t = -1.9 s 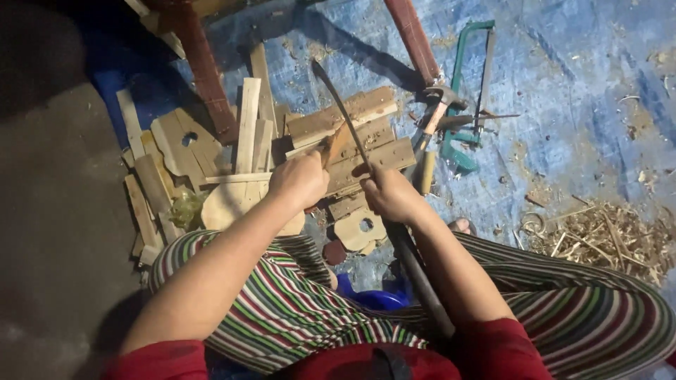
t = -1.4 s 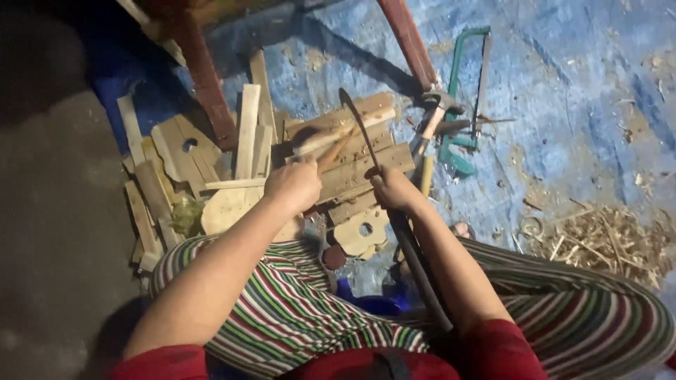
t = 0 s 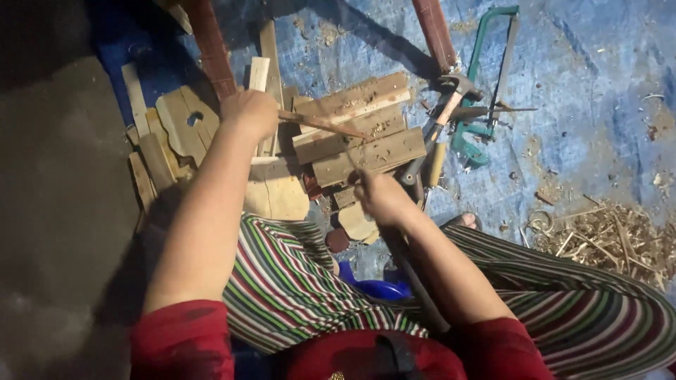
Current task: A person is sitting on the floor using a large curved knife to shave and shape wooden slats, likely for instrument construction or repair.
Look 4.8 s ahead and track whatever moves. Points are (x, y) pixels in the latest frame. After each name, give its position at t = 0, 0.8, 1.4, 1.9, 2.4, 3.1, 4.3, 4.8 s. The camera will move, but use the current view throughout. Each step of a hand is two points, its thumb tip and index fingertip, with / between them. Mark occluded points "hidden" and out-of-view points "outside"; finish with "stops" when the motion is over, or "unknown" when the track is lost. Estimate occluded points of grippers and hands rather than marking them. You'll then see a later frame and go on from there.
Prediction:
long-handled curved knife: (357, 172) (364, 180) (372, 182) (375, 185) (383, 191) (392, 190) (380, 196) (377, 190)
flat orange-brown shaped wooden piece: (313, 122) (306, 122) (311, 113) (313, 111) (319, 113) (313, 121) (328, 130) (339, 139)
left hand: (267, 111)/(262, 118) (253, 104)/(252, 106) (259, 99)/(267, 95) (260, 97)/(266, 93) (266, 99)/(266, 98) (261, 99)/(260, 95) (302, 104)/(297, 113) (312, 109)/(310, 119)
right hand: (358, 191)/(357, 185) (367, 196)/(361, 192) (376, 203)/(369, 198) (378, 205)/(374, 201) (387, 211)/(387, 207) (394, 212)/(391, 208) (378, 209)/(366, 210) (379, 209)/(372, 202)

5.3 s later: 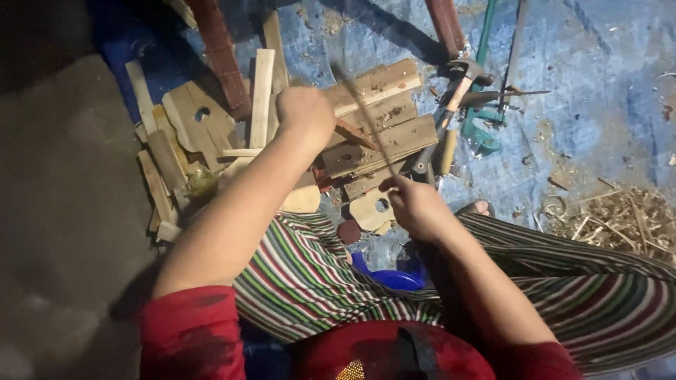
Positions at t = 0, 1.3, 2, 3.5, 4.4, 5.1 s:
long-handled curved knife: (393, 175) (379, 178) (391, 181) (388, 183) (385, 181) (388, 173)
flat orange-brown shaped wooden piece: (344, 130) (334, 140) (335, 140) (330, 140) (337, 144) (333, 138)
left hand: (313, 107)/(309, 118) (318, 153)/(312, 163) (311, 157)/(304, 167) (306, 154)/(298, 164) (308, 149)/(300, 164) (299, 148)/(294, 166)
right hand: (393, 200)/(384, 194) (381, 188)/(372, 188) (386, 198)/(373, 190) (382, 197)/(371, 194) (379, 195)/(381, 191) (386, 193)/(382, 181)

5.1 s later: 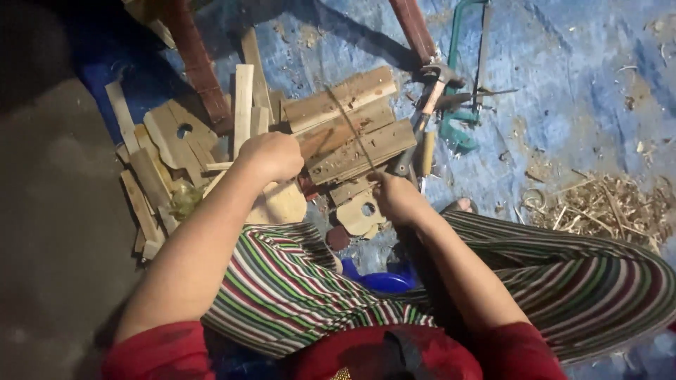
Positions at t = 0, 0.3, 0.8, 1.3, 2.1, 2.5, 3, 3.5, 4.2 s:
long-handled curved knife: (375, 172) (381, 172) (389, 178) (402, 174) (342, 197) (351, 200) stops
flat orange-brown shaped wooden piece: (320, 141) (324, 140) (328, 144) (331, 140) (258, 71) (278, 56) (269, 42) (281, 37) (304, 23)
left hand: (288, 153)/(284, 171) (291, 153)/(288, 170) (297, 150)/(293, 163) (298, 153)/(296, 160) (264, 80)/(279, 78) (280, 88)/(297, 95) (269, 89)/(291, 101) (274, 93)/(296, 95) (296, 82)/(313, 84)
right hand: (377, 193)/(373, 181) (380, 188)/(378, 180) (390, 186)/(388, 180) (404, 189)/(407, 186) (355, 202)/(351, 177) (323, 186)/(318, 167) (349, 167)/(327, 152) (360, 124)/(385, 97) (353, 148)/(346, 127)

